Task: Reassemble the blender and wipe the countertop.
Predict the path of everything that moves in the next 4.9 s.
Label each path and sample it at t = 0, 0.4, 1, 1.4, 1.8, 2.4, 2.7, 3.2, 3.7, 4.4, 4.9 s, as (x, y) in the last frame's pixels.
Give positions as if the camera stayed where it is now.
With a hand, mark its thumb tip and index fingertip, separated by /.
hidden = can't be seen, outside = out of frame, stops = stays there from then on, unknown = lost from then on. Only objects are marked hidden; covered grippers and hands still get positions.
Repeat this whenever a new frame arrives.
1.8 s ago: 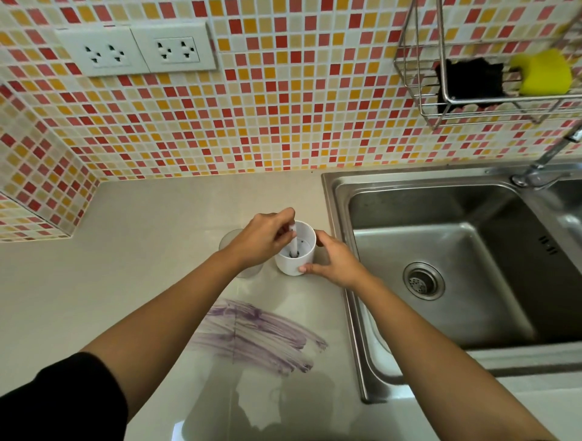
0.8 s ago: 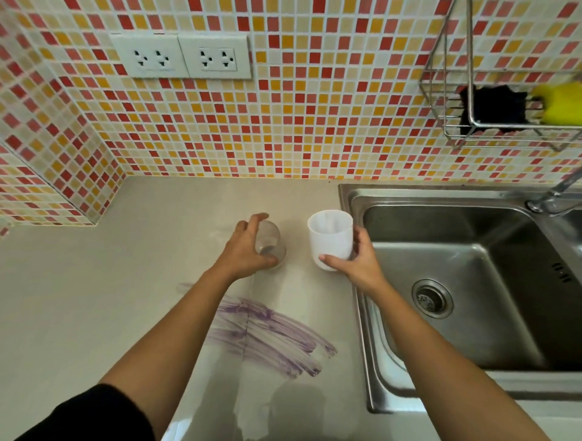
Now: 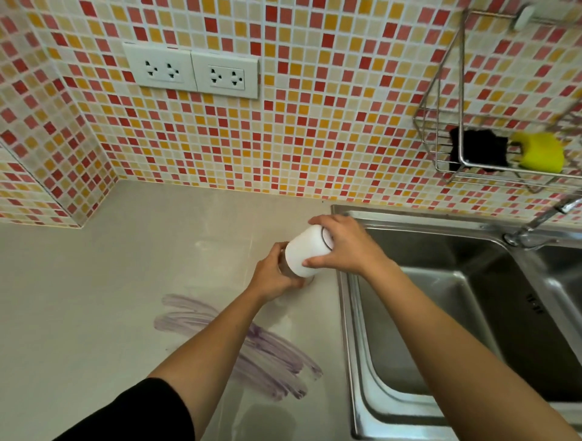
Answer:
white cylindrical blender body: (307, 250) (309, 246) (302, 255) (300, 261) stops
clear plastic blender cup: (289, 265) (295, 273) (291, 281) hidden hidden hidden hidden hidden hidden hidden hidden
black cloth: (478, 149) (478, 149) (478, 149) (478, 149) (478, 149) (478, 149) (481, 150) (529, 124) (576, 120) outside (474, 215)
left hand: (310, 280)/(293, 245) (311, 281)/(292, 250) (301, 284)/(283, 247) (260, 255)/(257, 223) (388, 123)/(364, 102) (516, 150)/(507, 135) (513, 167)/(491, 145) (564, 93)/(556, 83) outside outside (526, 170)/(521, 176)
right hand: (304, 263)/(310, 217) (300, 239)/(313, 215) (297, 243)/(304, 220) (295, 252)/(303, 226) (447, 138)/(437, 118) outside outside outside outside outside (518, 185)/(545, 147)

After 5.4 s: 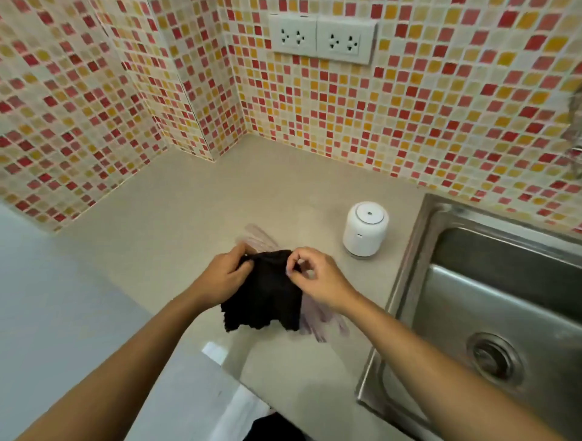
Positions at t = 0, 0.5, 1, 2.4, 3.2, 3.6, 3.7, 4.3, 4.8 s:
white cylindrical blender body: (366, 228) (366, 228) (366, 228) (366, 228) (367, 230) (392, 217) (409, 211) (454, 218) (456, 206)
black cloth: (264, 293) (263, 260) (244, 270) (248, 213) (274, 194) (255, 286) (285, 258) (294, 273) (378, 268)
left hand: (248, 260)/(253, 260) (279, 263)/(284, 242) (248, 273)/(257, 251) (260, 205)/(266, 192) (286, 196)/(293, 187) (265, 279)/(280, 270) (292, 255)/(302, 243) (297, 273)/(315, 266) (371, 276)/(387, 264)
right hand: (288, 274)/(283, 270) (304, 271)/(305, 266) (362, 281)/(379, 266) (364, 280)/(382, 263) (340, 244)/(383, 222) (364, 230)/(401, 211) (377, 223)/(419, 204) (415, 231)/(465, 213) (418, 221)/(466, 205)

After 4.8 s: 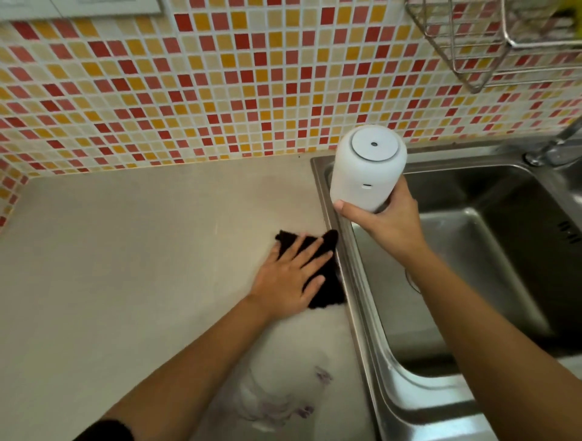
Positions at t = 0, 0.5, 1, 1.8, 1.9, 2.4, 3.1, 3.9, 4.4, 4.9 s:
white cylindrical blender body: (367, 169) (343, 188) (269, 201) (250, 218) stops
black cloth: (313, 269) (194, 213) (150, 346) (123, 340) (201, 301) (161, 404) (264, 326) (342, 382) outside (206, 382)
left hand: (313, 286)/(321, 260) (207, 209)/(201, 190) (156, 334)/(162, 300) (152, 327)/(143, 298) (213, 301)/(211, 271) (184, 391)/(187, 348) (273, 324)/(269, 292) (371, 398)/(348, 353) outside/(356, 425) (227, 377)/(217, 348)
right hand: (338, 206)/(373, 162) (316, 223)/(347, 179) (248, 235)/(274, 195) (288, 276)/(305, 234) (317, 285)/(323, 252) (333, 293)/(330, 262) (370, 356)/(362, 317) (441, 436)/(428, 383) (444, 439)/(430, 383) outside/(439, 386)

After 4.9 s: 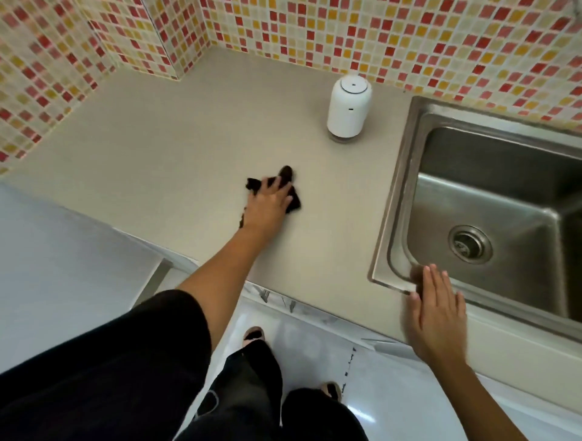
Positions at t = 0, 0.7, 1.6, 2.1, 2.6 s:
black cloth: (275, 194) (152, 142) (213, 252) (326, 159) outside
left hand: (288, 194)/(288, 180) (171, 151)/(173, 141) (206, 235)/(205, 219) (321, 146)/(323, 136) outside
right hand: (417, 292)/(428, 269) (252, 237)/(268, 214) (228, 241)/(233, 232) (373, 173)/(399, 143) outside

